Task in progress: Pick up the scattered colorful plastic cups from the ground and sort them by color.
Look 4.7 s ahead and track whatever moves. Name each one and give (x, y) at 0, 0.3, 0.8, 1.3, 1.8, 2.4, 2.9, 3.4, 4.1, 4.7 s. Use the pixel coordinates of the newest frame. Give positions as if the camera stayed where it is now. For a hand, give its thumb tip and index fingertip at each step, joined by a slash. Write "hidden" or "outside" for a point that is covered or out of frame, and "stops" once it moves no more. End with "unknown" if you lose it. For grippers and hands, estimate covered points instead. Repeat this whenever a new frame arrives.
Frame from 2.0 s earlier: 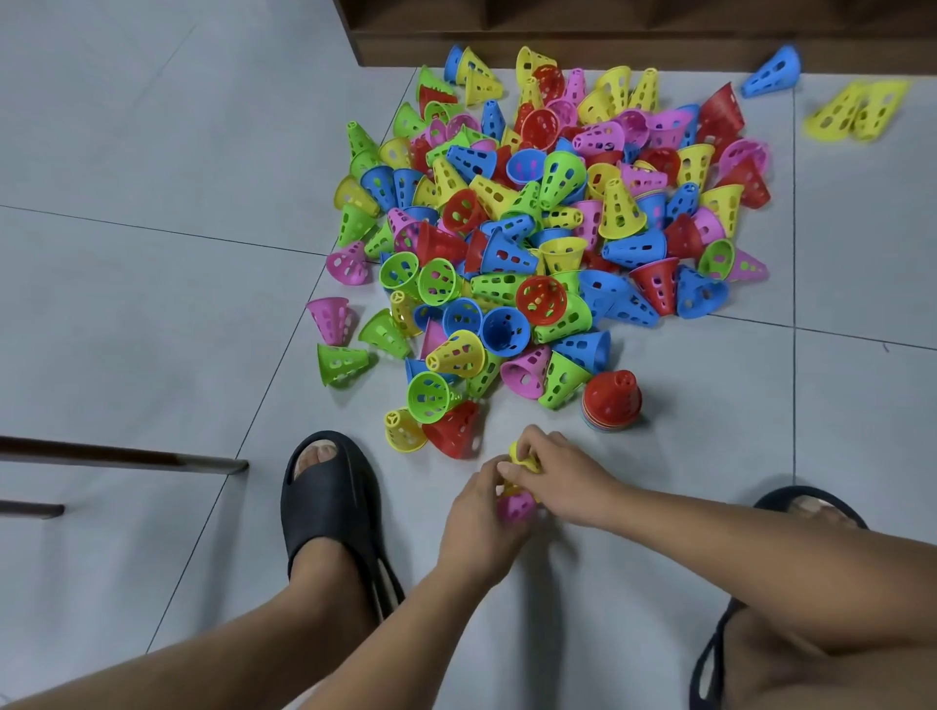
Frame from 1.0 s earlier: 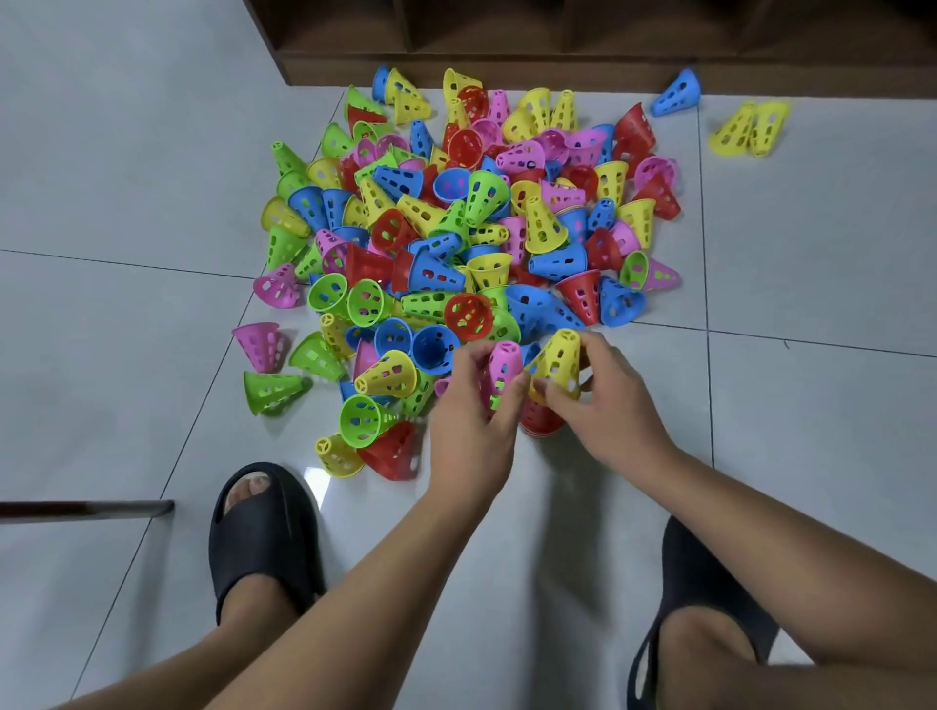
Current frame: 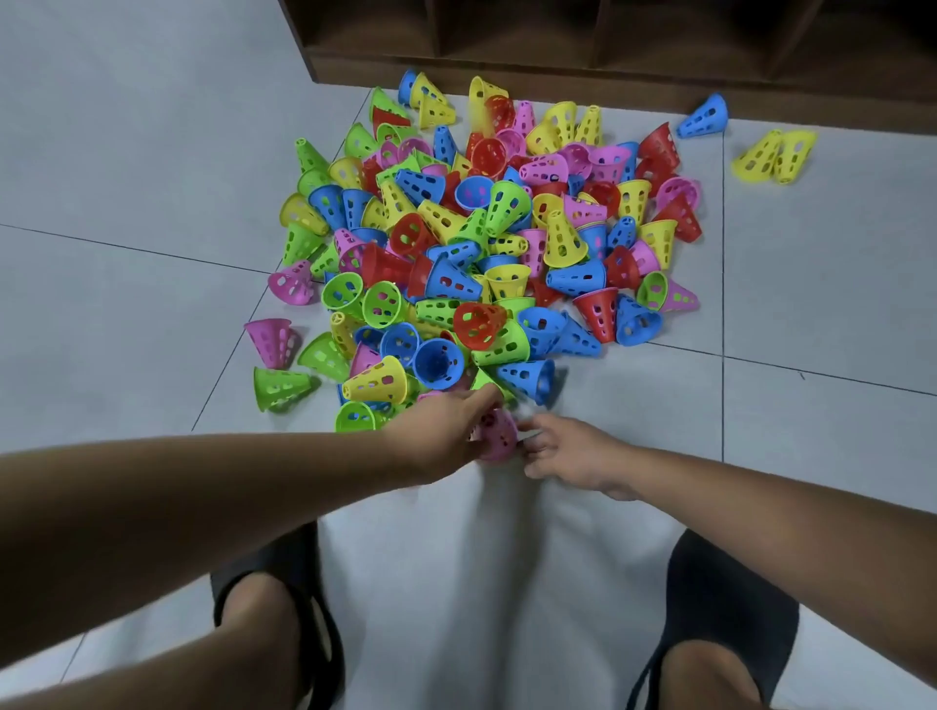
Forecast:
pink plastic cup: (496, 435) (473, 437) (473, 437) (473, 437) (473, 437) hidden hidden hidden hidden hidden
blue plastic cup: (529, 381) (529, 381) (514, 377) (520, 374) (442, 380) (404, 386) (404, 386) hidden hidden hidden
yellow plastic cup: (376, 384) (373, 384) (368, 385) (384, 402) (386, 407) (440, 412) (466, 446) (470, 461) stops
green plastic cup: (490, 386) (490, 386) (490, 386) (490, 386) (490, 386) (490, 386) (490, 386) (494, 416) (542, 433) (500, 402)
left hand: (493, 443)/(493, 407) (420, 413)/(433, 371) (382, 410)/(373, 359) (389, 412)/(376, 379) (392, 425)/(383, 376) (440, 431)/(449, 381) (447, 457)/(467, 411) (389, 460)/(394, 413) (359, 498)/(349, 435) (336, 477)/(332, 447)
right hand: (531, 477)/(514, 432) (538, 427)/(523, 407) (516, 397)/(539, 370) (527, 411)/(543, 388) (462, 438)/(470, 397) (495, 465)/(486, 427) (514, 432)/(515, 425) (520, 436)/(507, 426) (564, 466)/(558, 418) (488, 437)/(512, 403)

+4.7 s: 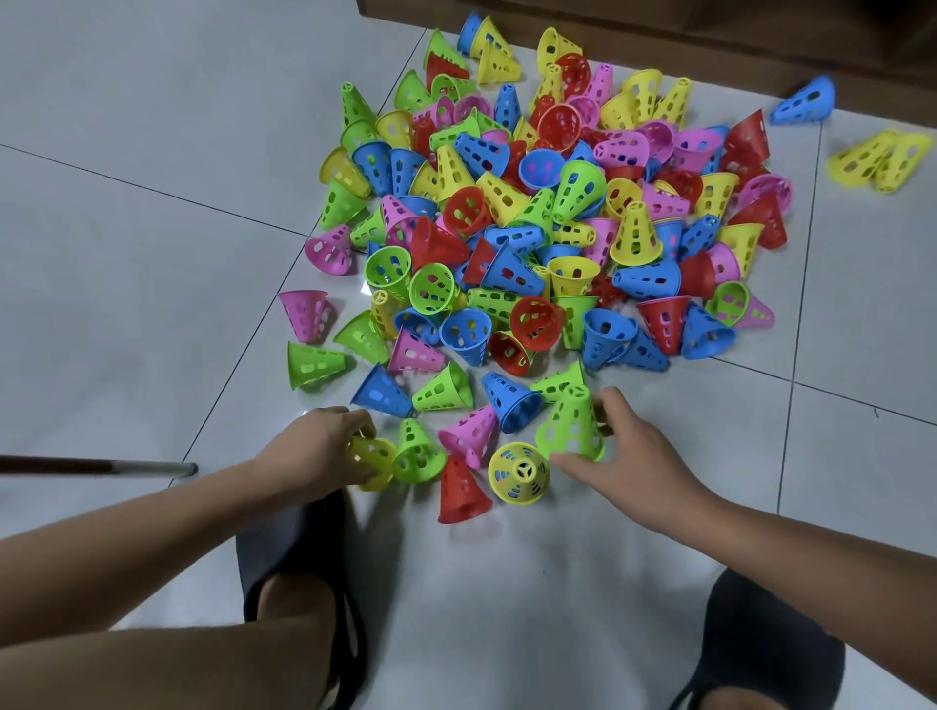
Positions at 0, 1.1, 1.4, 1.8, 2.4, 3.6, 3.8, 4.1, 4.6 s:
yellow plastic cup: (372, 463) (520, 473) (520, 473) (520, 473) (520, 473) hidden hidden hidden hidden
green plastic cup: (417, 454) (427, 446) (429, 445) (428, 455) (428, 458) (519, 473) stops
green plastic cup: (559, 384) (571, 388) (604, 434) (614, 447) (590, 416) hidden hidden hidden hidden
pink plastic cup: (470, 435) (470, 435) (470, 435) (470, 435) (470, 435) (470, 435) (470, 435) (470, 435) (490, 467)
blue plastic cup: (606, 337) (606, 337) (606, 337) (606, 337) (606, 337) (606, 337) (607, 338) (596, 367) (580, 412)
left hand: (373, 472)/(369, 438) (491, 496)/(504, 427) (428, 478)/(451, 410) (420, 479)/(445, 413) (431, 485)/(435, 423) (453, 464)/(474, 405) (437, 456)/(461, 393) (424, 468)/(455, 414) (458, 520)/(472, 466)
right hand: (550, 459)/(579, 424) (595, 422)/(579, 397) (617, 461)/(613, 417) (620, 470)/(618, 429) (577, 423)/(599, 413) (613, 416)/(606, 365) (616, 393)/(611, 335) (620, 384)/(613, 359) (599, 427)/(615, 429)

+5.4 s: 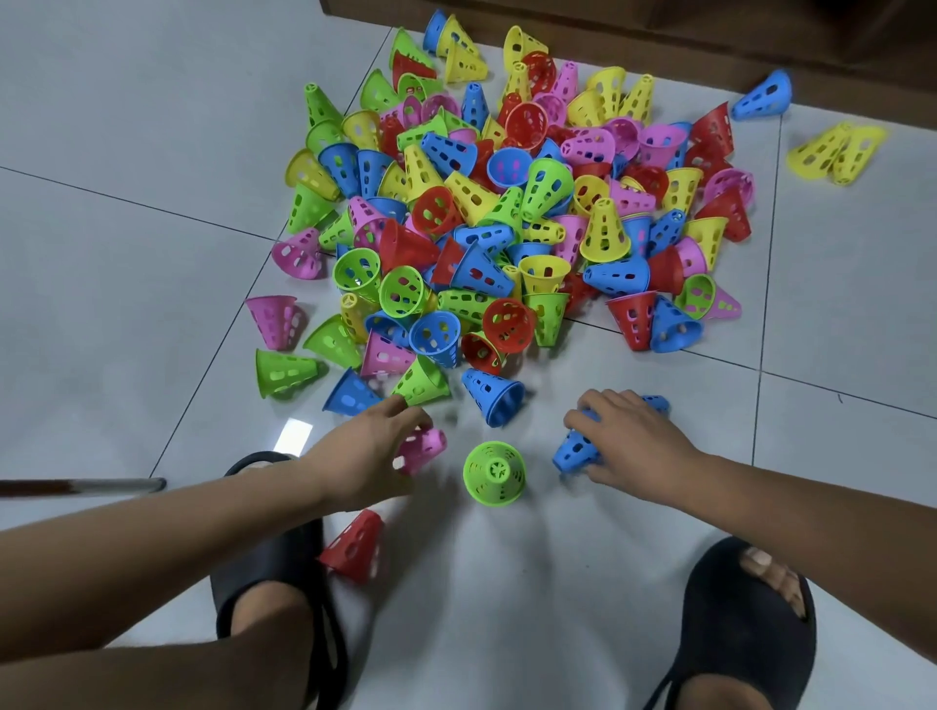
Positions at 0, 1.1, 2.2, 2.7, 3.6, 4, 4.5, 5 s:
blue plastic cup: (577, 449) (491, 473) (494, 473) (494, 473) hidden hidden hidden hidden
blue plastic cup: (653, 405) (653, 405) (639, 377) (617, 410) (571, 423) (536, 444) (500, 480) (484, 474)
red plastic cup: (353, 546) (380, 551) (382, 493) (394, 440) (495, 474) (478, 472) (478, 472) hidden
blue plastic cup: (351, 394) (351, 394) (351, 394) (351, 394) (351, 394) (351, 394) (351, 394) (362, 412)
left hand: (409, 478)/(428, 428) (407, 572)/(422, 501) (381, 535)/(412, 450) (389, 471)/(411, 405) (506, 496)/(511, 448) (453, 468)/(458, 419) (387, 430)/(399, 379) (351, 448)/(377, 392)
right hand: (590, 466)/(581, 431) (511, 489)/(513, 456) (639, 435)/(640, 377) (608, 419)/(616, 402) (572, 399)/(555, 414) (532, 421)/(526, 434) (512, 437)/(500, 442) (524, 417)/(513, 398)

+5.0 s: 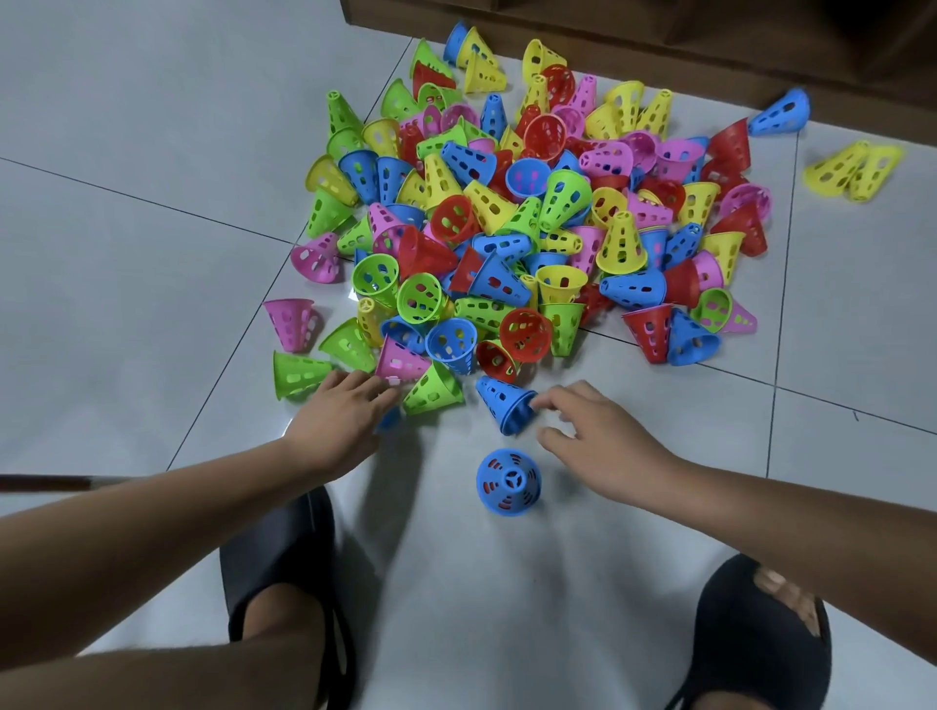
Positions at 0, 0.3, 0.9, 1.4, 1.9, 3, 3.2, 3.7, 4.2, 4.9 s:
blue plastic cup: (388, 419) (378, 425) (471, 404) (540, 462) (498, 496) hidden hidden hidden hidden hidden
blue plastic cup: (505, 404) (503, 404) (559, 426) (571, 392) (517, 443) (508, 379) stops
green plastic cup: (433, 389) (433, 389) (433, 389) (433, 389) (433, 389) (437, 382) (440, 385) (433, 416) (450, 431) (488, 393)
red plastic cup: (526, 334) (526, 334) (526, 334) (526, 334) (526, 334) (526, 330) (526, 332) (537, 366) (553, 388) (574, 379)
left hand: (365, 453)/(391, 398) (344, 439)/(374, 414) (481, 421)/(484, 376) (538, 468)/(536, 418) (493, 506)/(502, 441) (437, 400)/(447, 366) (443, 417)/(453, 361) (423, 444)/(432, 395) (445, 461)/(463, 397) (489, 420)/(493, 360)
right hand: (542, 427)/(530, 408) (525, 419)/(505, 389) (565, 458)/(570, 403) (552, 426)/(568, 392) (504, 489)/(514, 423) (550, 372)/(532, 335) (533, 343)/(528, 302) (530, 372)/(555, 379) (534, 406)/(541, 371) (554, 392)/(543, 327)

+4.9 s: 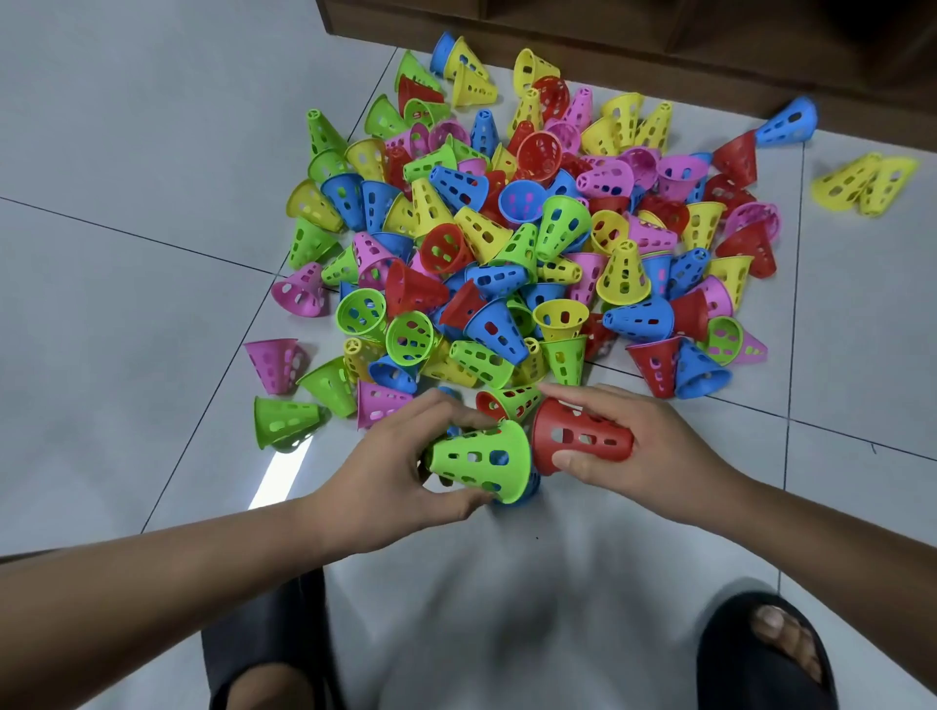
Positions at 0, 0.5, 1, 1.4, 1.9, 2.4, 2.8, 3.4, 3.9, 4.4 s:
green plastic cup: (485, 460) (515, 483) (500, 501) hidden hidden hidden hidden hidden hidden hidden
red plastic cup: (578, 438) (604, 427) (509, 465) (510, 471) (510, 471) (510, 471) (510, 471) (510, 471) hidden hidden
green plastic cup: (565, 360) (565, 360) (565, 360) (565, 360) (565, 360) (568, 419) (577, 433) (572, 397) (505, 474) (479, 468)
green plastic cup: (329, 386) (329, 386) (329, 386) (329, 386) (329, 386) (376, 421) (397, 403) (375, 410) (437, 401) (512, 468)
left hand: (487, 490)/(489, 423) (522, 516)/(532, 446) (488, 509)/(500, 439) (377, 447)/(391, 414) (324, 436)/(316, 380) (360, 491)/(376, 439) (360, 461)/(379, 406) (355, 456)/(360, 399) (442, 449)/(437, 374) (514, 511)/(516, 424)
right hand: (557, 457)/(544, 385) (589, 442)/(587, 390) (507, 492)/(506, 425) (572, 460)/(550, 414) (594, 381)/(598, 328) (583, 426)/(584, 394) (630, 475)/(580, 433) (557, 405)/(567, 370) (505, 497)/(506, 438) (534, 500)/(529, 432)

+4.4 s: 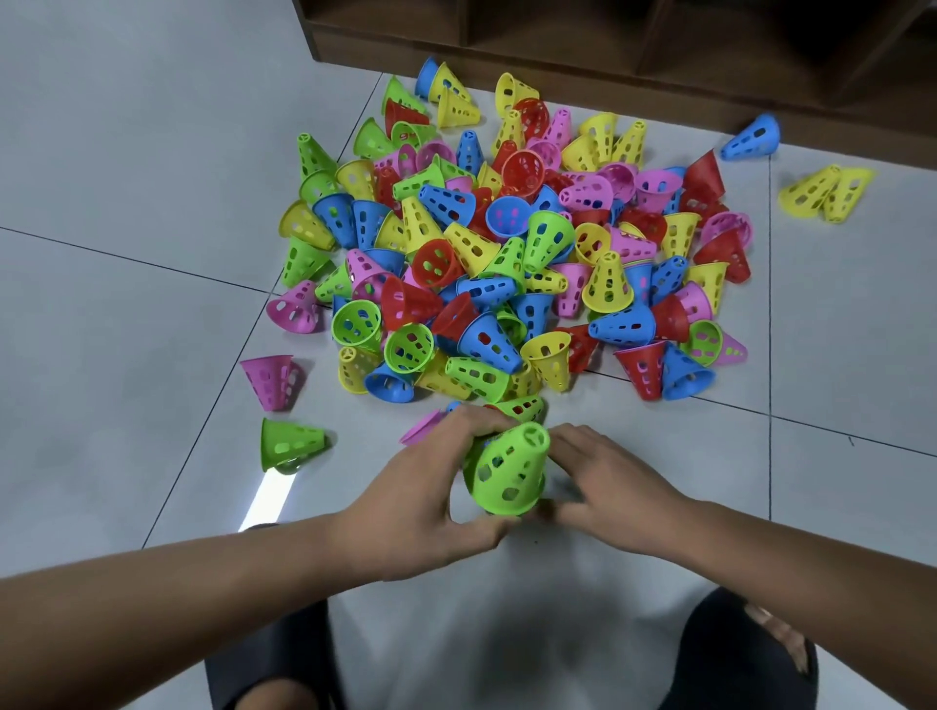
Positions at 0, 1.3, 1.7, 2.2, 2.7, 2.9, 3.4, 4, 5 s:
blue plastic cup: (685, 373) (663, 406) (633, 435) (601, 435) (515, 465) (501, 478) hidden hidden hidden
pink plastic cup: (423, 427) (423, 427) (423, 427) (416, 448) (418, 428) (435, 412) (504, 481) stops
green plastic cup: (291, 444) (291, 444) (291, 444) (291, 444) (291, 444) (291, 444) (291, 444) (318, 449) (313, 441)
green cup with red cup nested inside: (518, 410) (518, 410) (518, 410) (518, 410) (518, 410) (518, 410) (518, 410) (512, 433) (573, 461)
left hand: (514, 511)/(513, 427) (401, 477)/(409, 425) (410, 458)/(423, 398) (396, 476)/(419, 445) (434, 449)/(416, 416) (449, 408)/(430, 390) (490, 501)/(488, 443) (313, 504)/(329, 434) (304, 478)/(302, 436)
right hand: (531, 502)/(524, 437) (661, 435)/(671, 390) (618, 452)/(625, 403) (588, 430)/(591, 397) (504, 494)/(502, 423) (523, 508)/(505, 446) (540, 457)/(528, 415) (534, 463)/(507, 416) (569, 477)/(569, 419)

